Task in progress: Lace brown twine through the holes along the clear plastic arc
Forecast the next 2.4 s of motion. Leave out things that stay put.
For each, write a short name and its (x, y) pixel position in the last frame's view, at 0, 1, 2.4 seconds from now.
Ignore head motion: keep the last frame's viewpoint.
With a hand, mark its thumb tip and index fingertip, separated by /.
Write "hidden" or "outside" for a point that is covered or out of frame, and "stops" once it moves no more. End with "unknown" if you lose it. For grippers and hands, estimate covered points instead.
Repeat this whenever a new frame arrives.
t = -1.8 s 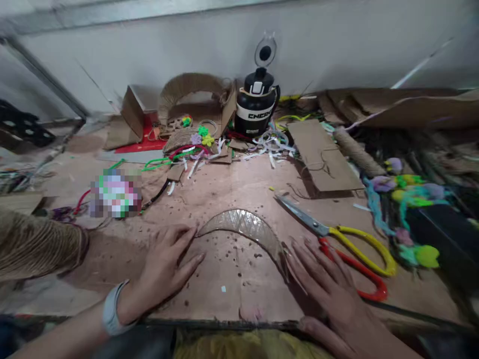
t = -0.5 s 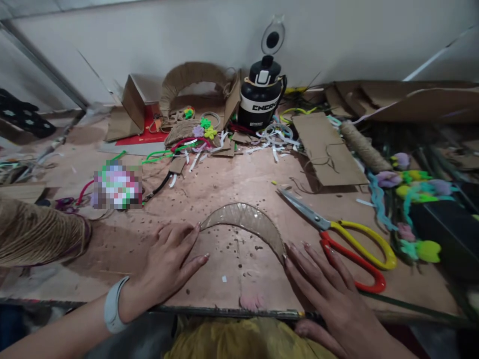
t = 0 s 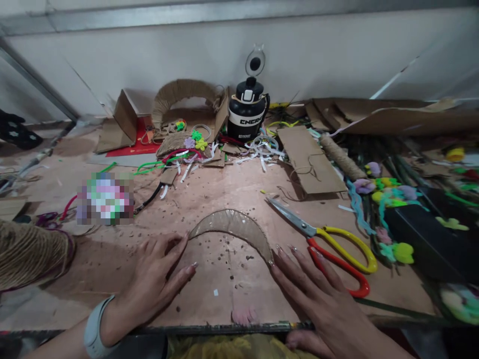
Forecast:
brown twine strand: (308, 168) (231, 180) (233, 209)
rectangular cardboard sheet: (309, 160) (309, 160) (299, 183)
left hand: (189, 263)/(191, 236) (214, 191)/(218, 175) (211, 225)/(211, 226)
right hand: (284, 341)/(271, 268) (236, 177)/(243, 184) (273, 158)/(286, 145)

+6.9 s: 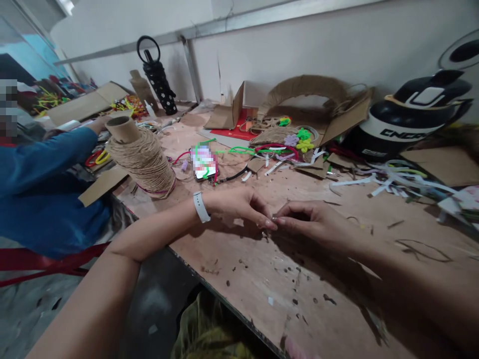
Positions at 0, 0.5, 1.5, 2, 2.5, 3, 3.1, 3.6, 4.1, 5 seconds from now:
brown twine strand: (352, 224) (358, 232) (355, 227) stops
left hand: (274, 231)/(269, 230) (267, 223)/(265, 224) (263, 234)/(262, 233) (263, 234)/(261, 233) (261, 236)/(259, 234) (262, 236)/(259, 234) (261, 236)/(259, 233) (263, 226)/(257, 226) (254, 241)/(252, 230) (253, 233)/(252, 231)

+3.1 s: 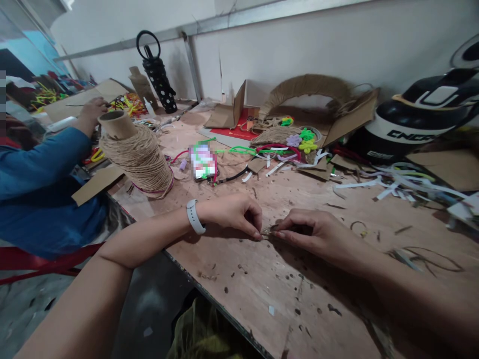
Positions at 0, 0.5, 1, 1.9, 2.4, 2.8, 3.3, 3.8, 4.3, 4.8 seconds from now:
left hand: (262, 240)/(259, 237) (264, 229)/(257, 229) (255, 246)/(252, 233) (253, 237)/(252, 235) stops

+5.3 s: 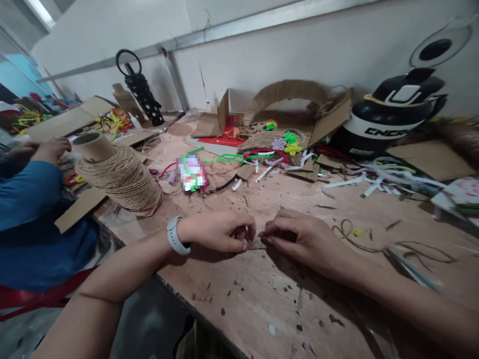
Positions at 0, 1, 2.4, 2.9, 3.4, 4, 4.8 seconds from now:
brown twine strand: (352, 241) (352, 242) (361, 239) (358, 240) (355, 240) (275, 236) (277, 235)
glossy crescent-shaped arc: (257, 244) (257, 244) (257, 244) (257, 244) (257, 244) (267, 251) (275, 251)
left hand: (245, 248)/(250, 243) (256, 243)/(251, 241) (279, 316)/(270, 231) (279, 308)/(269, 234) (277, 311)/(269, 235) (280, 280)/(265, 249) (273, 242)/(268, 239)
right hand: (269, 236)/(263, 238) (268, 235)/(263, 238) (275, 233)/(272, 236) (271, 232)/(272, 233) (269, 231)/(272, 232) (285, 233)/(284, 236) (282, 235)/(285, 237)

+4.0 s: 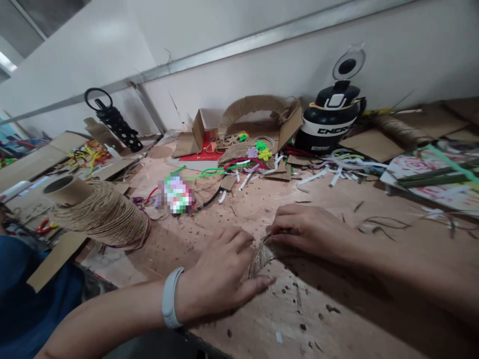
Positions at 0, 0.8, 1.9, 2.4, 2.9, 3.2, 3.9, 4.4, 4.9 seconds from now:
brown twine strand: (265, 239) (266, 238) (268, 236) (270, 235) (274, 233) (275, 233) (278, 231) stops
glossy crescent-shaped arc: (264, 255) (271, 252) (276, 251) (277, 251) (281, 248) (281, 249) (283, 249) (288, 247) (288, 246)
left hand: (275, 282)/(258, 254) (263, 246)/(259, 244) (282, 313)/(265, 243) (286, 310)/(268, 240) (287, 308)/(269, 240) (287, 306)/(270, 240) (291, 302)/(277, 233) (297, 303)/(276, 235) (297, 301)/(277, 235)
right hand: (273, 234)/(273, 237) (270, 237)/(274, 238) (273, 232)/(274, 235) (275, 233)/(275, 235) (284, 229)/(283, 231) (283, 228)/(283, 232) (281, 228)/(284, 230) (288, 225)/(291, 230) (286, 223)/(288, 228)

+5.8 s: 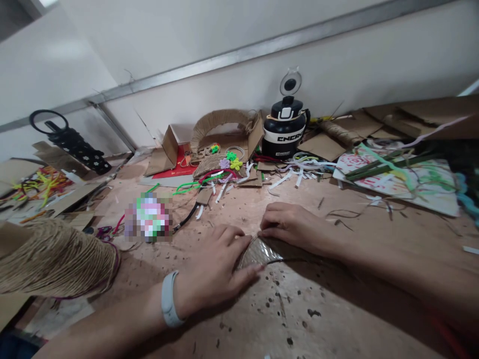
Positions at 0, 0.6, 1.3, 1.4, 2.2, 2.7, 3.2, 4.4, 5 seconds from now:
brown twine strand: (254, 237) (259, 234) (257, 237) (257, 236) (262, 233) (264, 234) (264, 234) (267, 231) (271, 231)
left hand: (265, 269)/(253, 244) (257, 237)/(251, 239) (251, 244)/(242, 241) (250, 243)/(242, 242) (255, 237)/(252, 237) (254, 235)/(252, 237) (255, 236)/(253, 238) (264, 229)/(254, 236) (263, 229)/(253, 235)
right hand: (261, 230)/(265, 235) (262, 230)/(265, 234) (261, 232)/(265, 234) (261, 232)/(265, 234) (269, 229)/(271, 235) (270, 230)/(276, 234) (271, 230)/(277, 232) (272, 230)/(275, 231) (278, 229)/(284, 232)

